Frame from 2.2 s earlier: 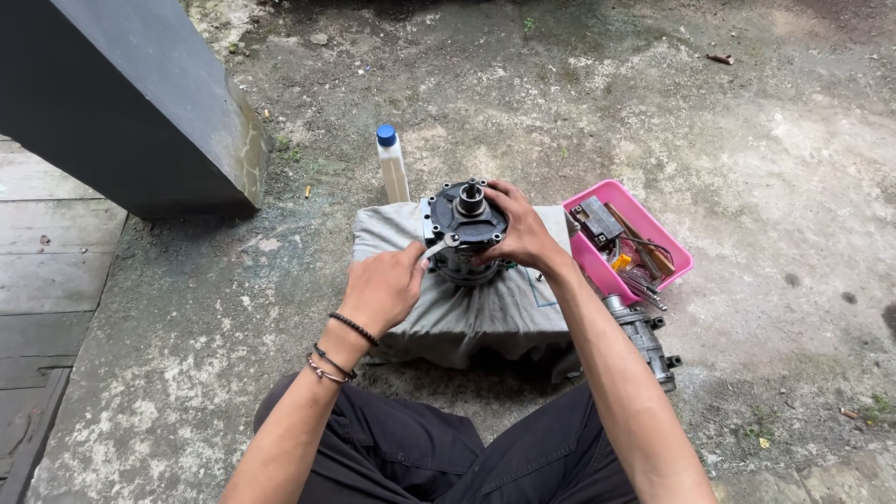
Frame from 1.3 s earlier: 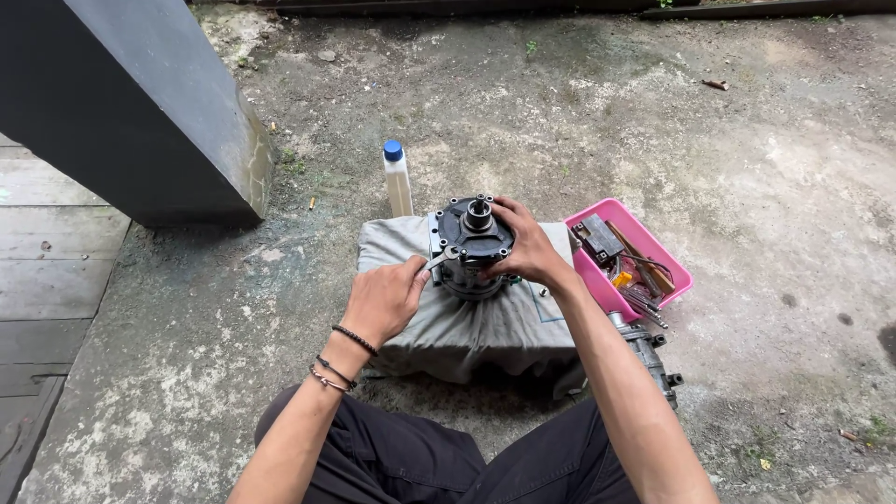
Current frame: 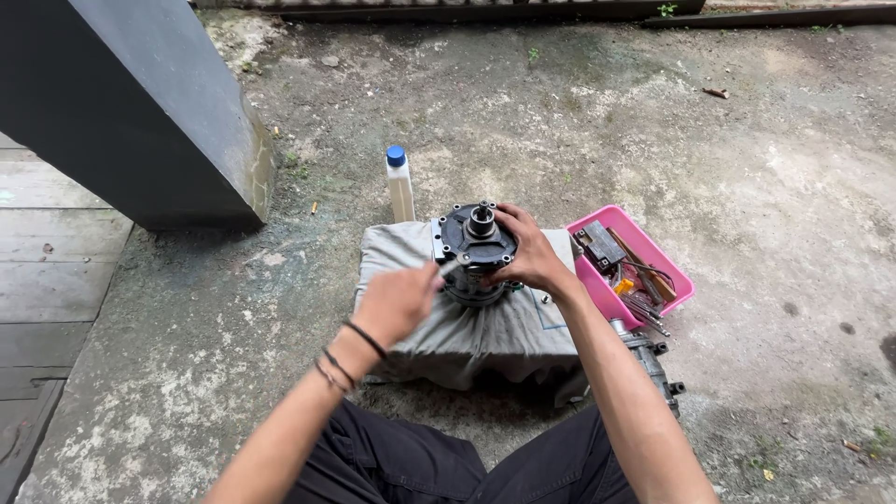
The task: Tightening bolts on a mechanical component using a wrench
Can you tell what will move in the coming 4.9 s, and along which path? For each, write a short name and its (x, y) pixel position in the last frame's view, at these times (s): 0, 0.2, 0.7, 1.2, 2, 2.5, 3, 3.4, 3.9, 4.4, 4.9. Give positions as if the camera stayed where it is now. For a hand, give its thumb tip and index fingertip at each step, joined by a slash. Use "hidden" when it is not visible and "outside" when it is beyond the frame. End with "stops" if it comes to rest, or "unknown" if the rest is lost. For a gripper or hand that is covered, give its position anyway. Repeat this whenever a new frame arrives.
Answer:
silver metal wrench: (447, 270) (462, 286) (431, 267) (440, 264) (453, 284) (431, 264) (443, 263) (450, 269) (444, 274) (439, 256) (439, 261)
left hand: (434, 287)/(427, 282) (471, 312)/(472, 296) (420, 278)/(418, 276) (432, 267)/(415, 278) (457, 305)/(455, 313) (423, 270)/(397, 290) (438, 267)/(409, 290) (447, 285)/(438, 309) (441, 284)/(450, 293) (426, 262)/(425, 277) (428, 263)/(434, 274)

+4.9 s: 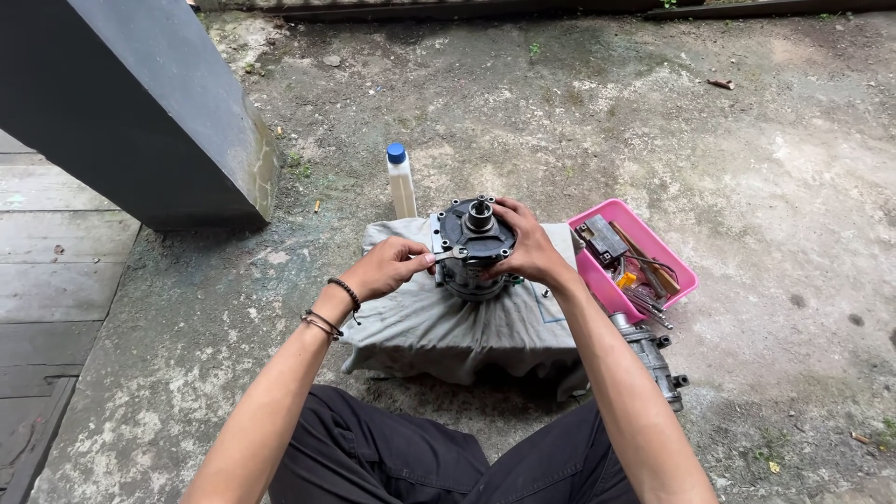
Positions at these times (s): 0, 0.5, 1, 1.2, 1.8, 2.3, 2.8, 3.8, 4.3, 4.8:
silver metal wrench: (440, 256) (461, 277) (426, 254) (431, 252) (443, 252) (446, 258) (462, 275) (438, 253) (441, 252) (469, 278)
left hand: (429, 258)/(435, 269) (468, 297)/(478, 291) (414, 268)/(429, 272) (420, 260)/(431, 273) (430, 251)/(428, 268) (435, 262)/(434, 281) (462, 285)/(476, 279) (425, 258)/(429, 268) (426, 257)/(430, 267) (477, 289)/(492, 292)

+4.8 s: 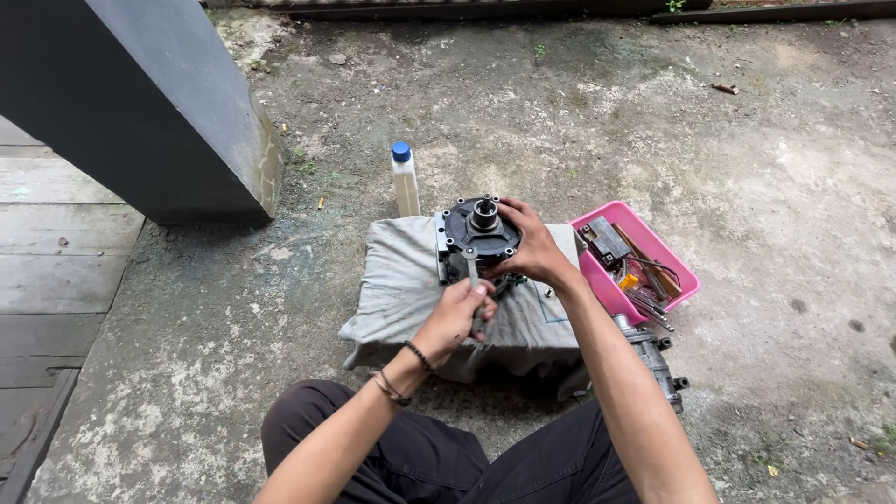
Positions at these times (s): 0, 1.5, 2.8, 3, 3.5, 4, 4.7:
silver metal wrench: (473, 277) (446, 249) (445, 253) (452, 256) (479, 286) (440, 277) (449, 260)
left hand: (481, 288)/(496, 291) (439, 249)/(434, 255) (435, 259)/(437, 265) (442, 261)/(443, 271) (491, 295)/(503, 286) (437, 286)/(438, 280) (440, 259)/(425, 266)

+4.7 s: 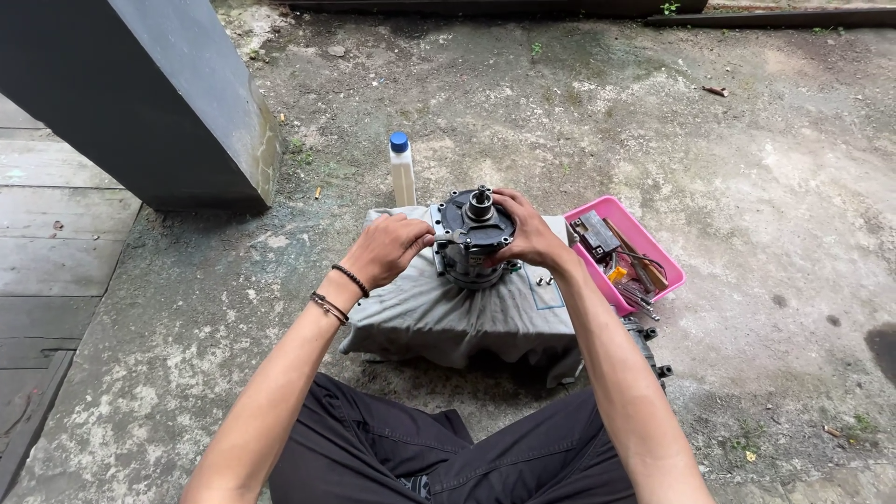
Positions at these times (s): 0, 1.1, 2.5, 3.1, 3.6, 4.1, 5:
silver metal wrench: (441, 238) (453, 251) (453, 241) (431, 237) (446, 237) (445, 239) (444, 244)
left hand: (433, 237)/(418, 244) (449, 267)/(441, 276) (437, 244)/(436, 241) (428, 250)/(434, 246) (440, 237)/(432, 234) (442, 237)/(434, 232) (445, 257)/(442, 253)

